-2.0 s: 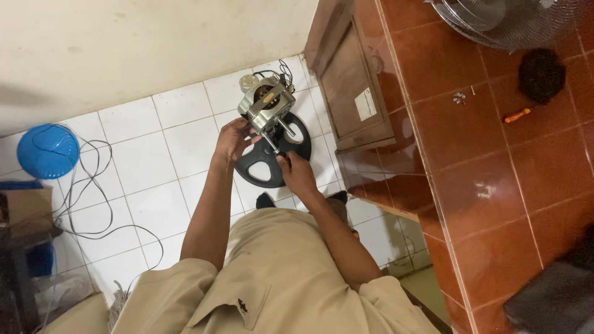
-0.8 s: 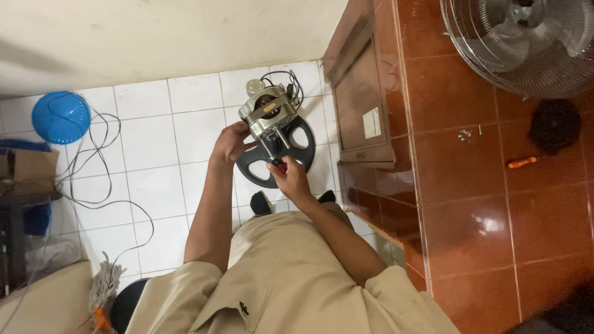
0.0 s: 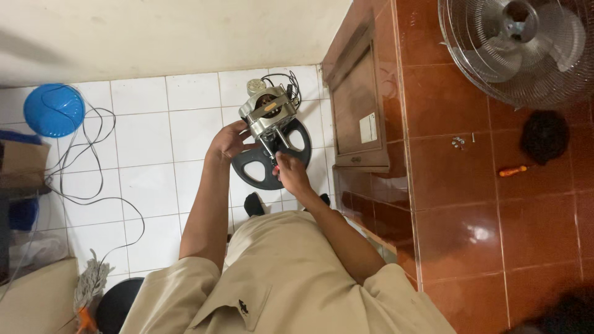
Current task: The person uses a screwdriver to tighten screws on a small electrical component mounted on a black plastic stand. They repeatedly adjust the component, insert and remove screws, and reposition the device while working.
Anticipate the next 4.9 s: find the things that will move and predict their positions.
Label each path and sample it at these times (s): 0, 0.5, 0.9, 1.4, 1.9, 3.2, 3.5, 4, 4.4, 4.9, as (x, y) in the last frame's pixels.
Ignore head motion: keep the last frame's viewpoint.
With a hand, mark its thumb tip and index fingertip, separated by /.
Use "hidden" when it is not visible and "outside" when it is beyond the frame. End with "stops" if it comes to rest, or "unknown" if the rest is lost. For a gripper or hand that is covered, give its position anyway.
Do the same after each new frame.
red and black screwdriver: (275, 161) (285, 163) (296, 159) stops
fan motor on black stand: (269, 117) (283, 117) (288, 114) (286, 116) (282, 115) (281, 113) (283, 112) (287, 112) (283, 112) (278, 113)
left hand: (245, 124)/(252, 120) (259, 123)/(264, 121) (262, 122)/(270, 121) (262, 124)/(269, 122) (259, 124)/(264, 123) (259, 123)/(263, 122) (258, 121)/(264, 121) (263, 121)/(268, 121) (259, 121)/(264, 120) (255, 120)/(261, 119)
right hand: (277, 154)/(274, 164) (273, 166)/(288, 158) (287, 160)/(297, 155) (284, 163)/(298, 157) (285, 164)/(300, 155) (281, 164)/(296, 155) (286, 160)/(292, 165) (287, 163)/(301, 156) (287, 155)/(289, 160) (281, 163)/(293, 150)

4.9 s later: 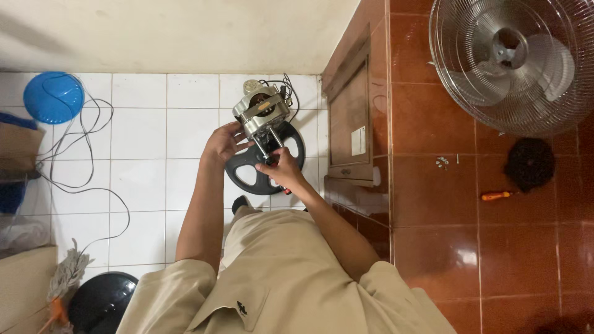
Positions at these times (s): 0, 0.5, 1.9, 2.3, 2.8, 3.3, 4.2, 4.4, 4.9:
red and black screwdriver: (271, 164) (279, 158) (291, 165) (290, 163) (286, 169) stops
fan motor on black stand: (263, 118) (274, 117) (288, 117) (294, 118) (295, 119) (295, 121) stops
left hand: (238, 123)/(245, 122) (248, 123)/(255, 123) (276, 140)/(268, 124) (277, 133)/(272, 125) stops
right hand: (260, 167)/(274, 156) (277, 150)/(278, 161) (283, 169)/(296, 161) (287, 168)/(295, 162) (277, 173)/(290, 165) (282, 166)/(281, 174) (277, 170)/(290, 168) (283, 168)/(281, 169) (284, 167)/(281, 174)

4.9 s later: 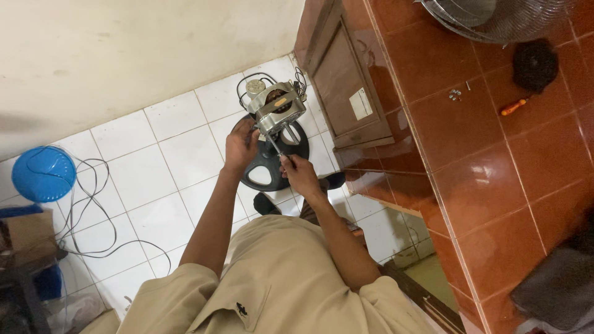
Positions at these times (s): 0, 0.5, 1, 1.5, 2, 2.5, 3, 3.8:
red and black screwdriver: (282, 158) (285, 159) (285, 160) (284, 157) (284, 159) (281, 161) (274, 153) (257, 176)
fan motor on black stand: (278, 113) (278, 113) (277, 114) (277, 113) (276, 112) (271, 115) (261, 111) (236, 124)
left hand: (259, 130)/(256, 121) (259, 130)/(255, 120) (259, 131)/(254, 121) (259, 130)/(254, 120) (255, 135)/(255, 125) (249, 124)/(253, 127) (238, 125)/(242, 123) (212, 135)/(219, 133)
right hand: (281, 158)/(282, 165) (279, 162)/(286, 159) (275, 164)/(289, 156) (278, 159)/(281, 161) (272, 165)/(289, 155) (275, 167)/(284, 159) (269, 159)/(277, 150) (247, 163)/(246, 167)

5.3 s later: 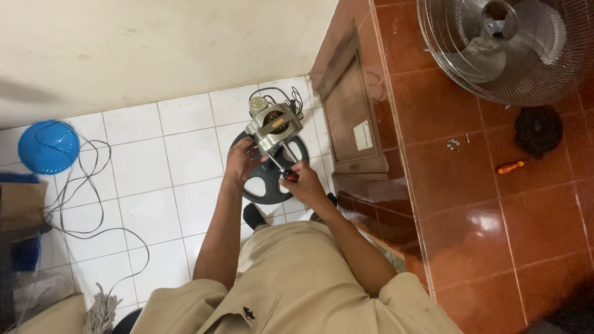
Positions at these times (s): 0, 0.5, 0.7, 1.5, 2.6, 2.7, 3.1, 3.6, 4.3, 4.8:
right hand: (280, 181)/(292, 170) (281, 175)/(291, 169) (280, 178)/(292, 170) (278, 176)/(283, 175) (280, 172)/(284, 178) (281, 172)/(283, 179) (277, 171)/(278, 176) (278, 172)/(285, 167) (276, 169)/(286, 171) (277, 168)/(285, 172)

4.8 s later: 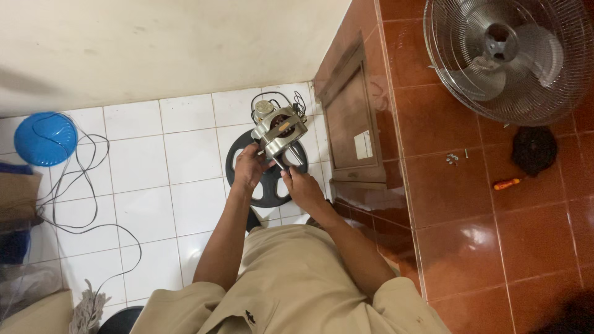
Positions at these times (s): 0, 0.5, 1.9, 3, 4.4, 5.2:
red and black screwdriver: (286, 172) (286, 172) (291, 171) (290, 171) (297, 182) (310, 184)
fan motor on black stand: (278, 133) (279, 133) (286, 131) (285, 130) (286, 133) (299, 129)
left hand: (256, 144)/(261, 145) (257, 144)/(262, 144) (285, 159)/(268, 142) (274, 155)/(268, 143) (266, 162)/(268, 144) (290, 165)/(283, 140)
right hand: (283, 173)/(289, 177) (284, 172)/(290, 179) (288, 171)/(290, 171) (290, 174)/(292, 166) (291, 169)/(288, 179) (304, 170)/(301, 180)

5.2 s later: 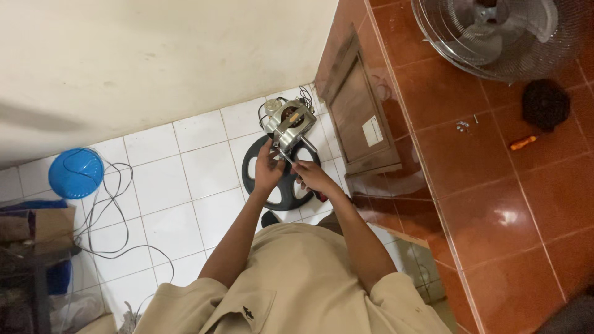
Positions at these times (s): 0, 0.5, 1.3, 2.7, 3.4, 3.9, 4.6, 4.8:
red and black screwdriver: (304, 177) (316, 190) (394, 179) (498, 157) (508, 169) stops
fan motor on black stand: (288, 126) (293, 139) stops
long silver screw: (476, 119) (476, 119) (476, 119) (476, 119) (476, 119) (477, 133) (444, 134) (404, 141)
left hand: (281, 161)/(271, 137) (315, 166)/(317, 166) (394, 167)/(395, 169) (520, 138)/(519, 132) (526, 133)/(526, 130) (537, 133)/(536, 130) (484, 132)/(479, 131) (445, 134)/(441, 137)
right hand: (295, 164)/(294, 175) (315, 171)/(307, 175) (399, 180)/(402, 175) (525, 145)/(527, 141) (542, 131)/(545, 127) (537, 130)/(538, 130) (508, 134)/(506, 125) (464, 138)/(453, 136)

